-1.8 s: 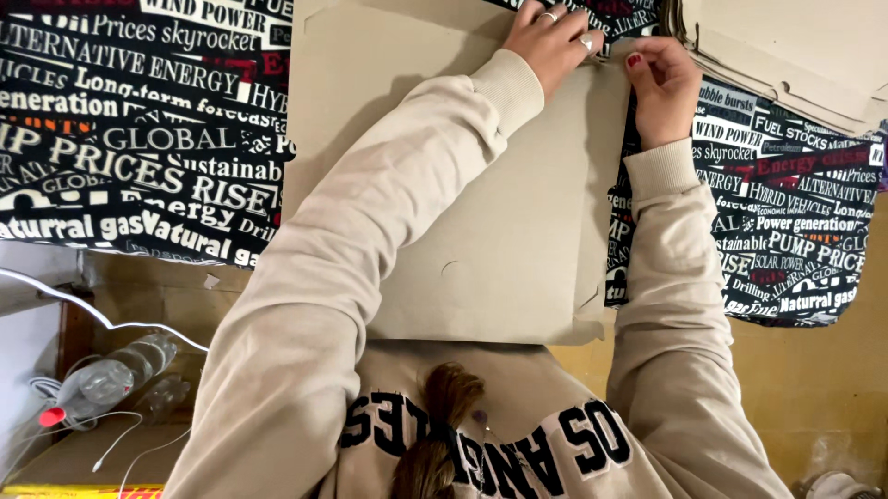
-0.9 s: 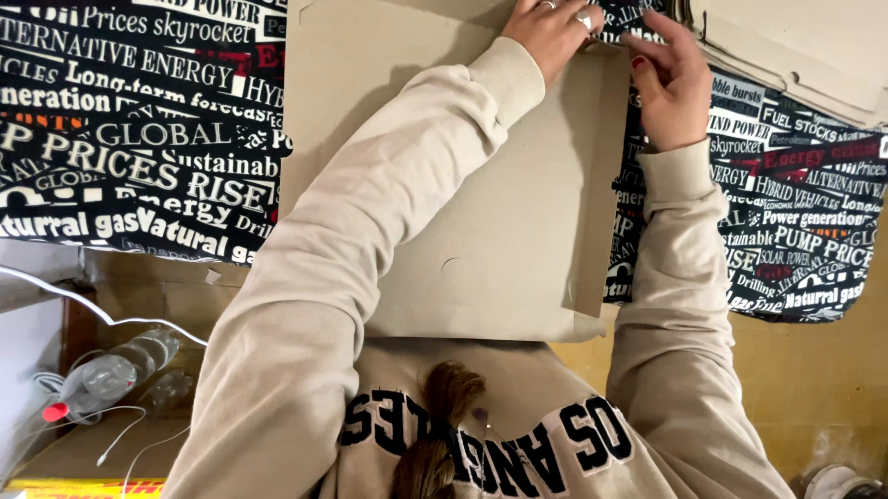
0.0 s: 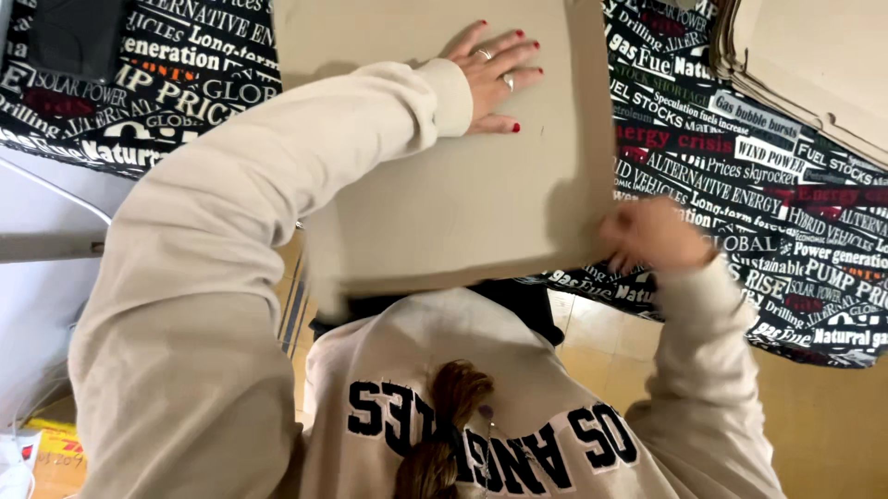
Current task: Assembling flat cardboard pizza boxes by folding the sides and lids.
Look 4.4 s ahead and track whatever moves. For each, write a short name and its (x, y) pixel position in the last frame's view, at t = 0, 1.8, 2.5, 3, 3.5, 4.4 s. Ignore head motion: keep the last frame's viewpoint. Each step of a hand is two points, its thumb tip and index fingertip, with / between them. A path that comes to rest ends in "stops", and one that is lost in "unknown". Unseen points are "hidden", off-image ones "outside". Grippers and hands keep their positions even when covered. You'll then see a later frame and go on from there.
brown cardboard pizza box lid: (451, 132) (444, 114) (447, 114) (451, 111) (469, 109) (476, 126)
left hand: (518, 124)/(537, 67) (605, 25)/(642, 1) (525, 100)/(548, 81) (629, 154)/(652, 129) (630, 192)/(647, 166) (574, 22)/(607, 14)
right hand: (607, 227)/(602, 225) (627, 5)/outside (596, 13)/(601, 15) (598, 15)/(619, 32) (643, 55)/(652, 76) (645, 29)/(644, 27)

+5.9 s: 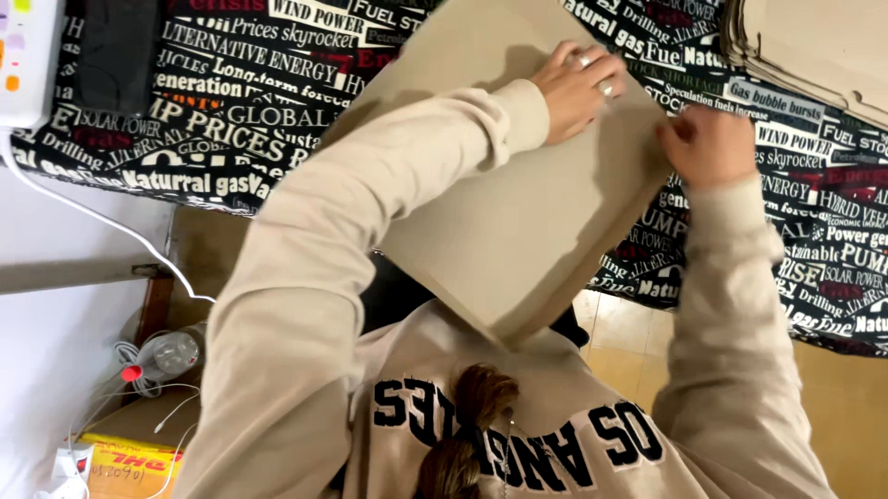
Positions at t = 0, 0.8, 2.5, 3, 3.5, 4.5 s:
brown cardboard pizza box lid: (499, 173) (478, 163) (518, 183) (788, 83) outside (675, 152)
left hand: (585, 104)/(613, 88) (557, 126)/(596, 44) (411, 112)/(418, 95) unknown
right hand: (657, 123)/(670, 135) (633, 57)/(630, 36) (716, 136)/(699, 127) (856, 244)/(851, 201) outside outside

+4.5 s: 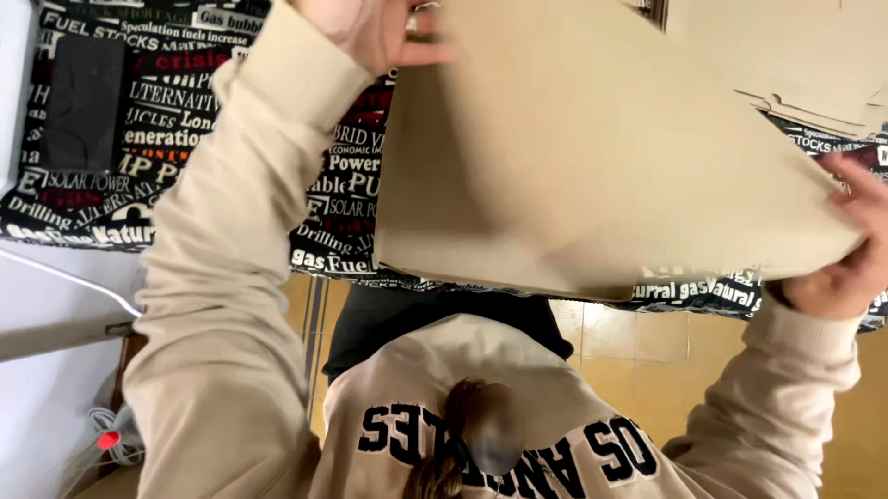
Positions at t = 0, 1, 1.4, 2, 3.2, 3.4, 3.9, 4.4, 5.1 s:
brown cardboard pizza box lid: (617, 146) (525, 155) (504, 152) (493, 149) (503, 162) (501, 169) (507, 171) (512, 168) (525, 150)
brown cardboard pizza box base: (465, 201) (465, 201) (465, 201) (481, 179) (496, 180) hidden hidden hidden hidden
left hand: outside (450, 45)/(423, 27) (418, 37)/(401, 26) (402, 35)/(395, 45) (353, 249)/(348, 252) (359, 258)/(345, 256) (358, 271)/(355, 261) (365, 275)/(363, 269) (396, 224)/(379, 203)
right hand: (815, 209)/(844, 188) (633, 308)/(663, 226) (637, 276)/(645, 205) (612, 272)/(626, 204) (624, 301)/(612, 307) (633, 318)/(620, 319) (632, 320)/(627, 326) (640, 310)/(633, 311) (657, 255)/(656, 244)

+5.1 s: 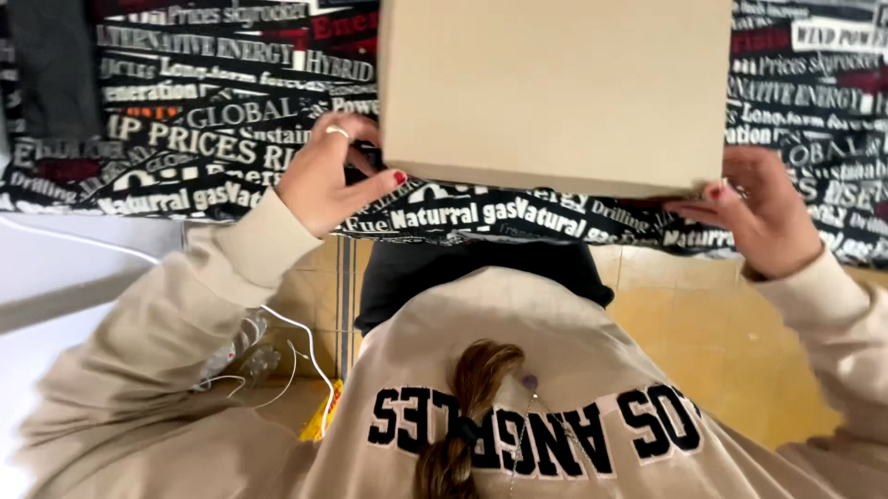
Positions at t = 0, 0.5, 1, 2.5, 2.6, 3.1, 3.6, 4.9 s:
brown cardboard pizza box lid: (555, 62) (562, 59) (561, 67) (567, 55) (565, 56) (564, 58) (586, 50) (583, 55)
left hand: (400, 170)/(380, 144) (411, 169)/(391, 146) (398, 162)/(395, 157) (477, 204)/(448, 161) (478, 203)/(449, 160) (471, 202)/(439, 164) (442, 156)/(444, 103) (663, 162)/(692, 143)
right hand: (717, 187)/(718, 173) (729, 177)/(728, 179) (720, 181)/(726, 175) (493, 170)/(472, 127) (489, 172)/(470, 129) (500, 169)/(477, 135) (615, 194)/(659, 112) (686, 194)/(693, 196)

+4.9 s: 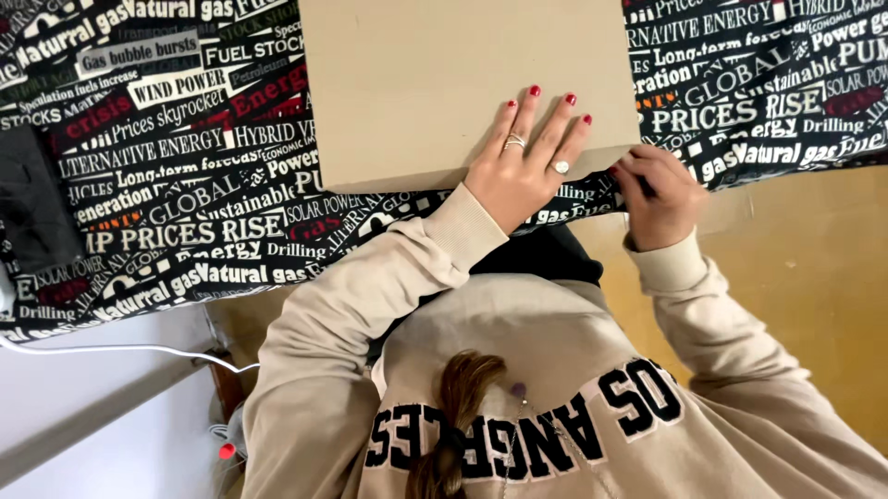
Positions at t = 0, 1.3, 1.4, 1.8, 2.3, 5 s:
brown cardboard pizza box lid: (472, 69) (476, 79) (474, 69) (469, 41) (483, 39) hidden
left hand: (572, 144)/(589, 119) (606, 160)/(623, 114) (579, 179)/(587, 111) (394, 131)/(337, 70) (333, 155)/(307, 80) (305, 18)/(313, 10)
right hand: (618, 163)/(624, 163) (618, 165)/(643, 131) (623, 167)/(642, 114) (609, 113)/(619, 43) (690, 164)/(675, 171) unknown

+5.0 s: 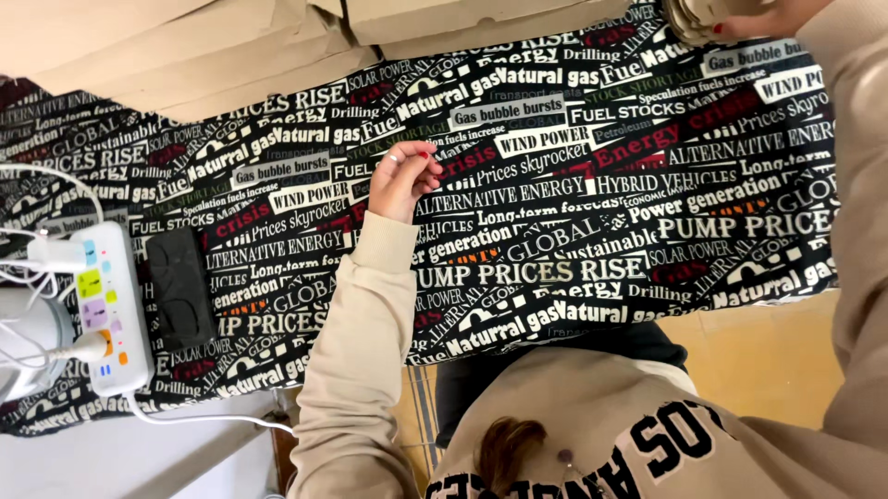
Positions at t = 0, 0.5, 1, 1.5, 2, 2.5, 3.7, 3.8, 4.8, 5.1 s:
die-cut cardboard pizza box blank: hidden hidden hidden (582, 228) (563, 216) (555, 242) (565, 246) (553, 205) (531, 234) (531, 234)
left hand: (423, 154)/(430, 147) (434, 153)/(440, 145) (444, 152)/(457, 148) (444, 171)/(437, 139) (411, 164)/(394, 123) (396, 155)/(397, 147) (410, 150)/(386, 110) (372, 137)/(381, 104) (380, 160)/(386, 140) (378, 157)/(387, 146)

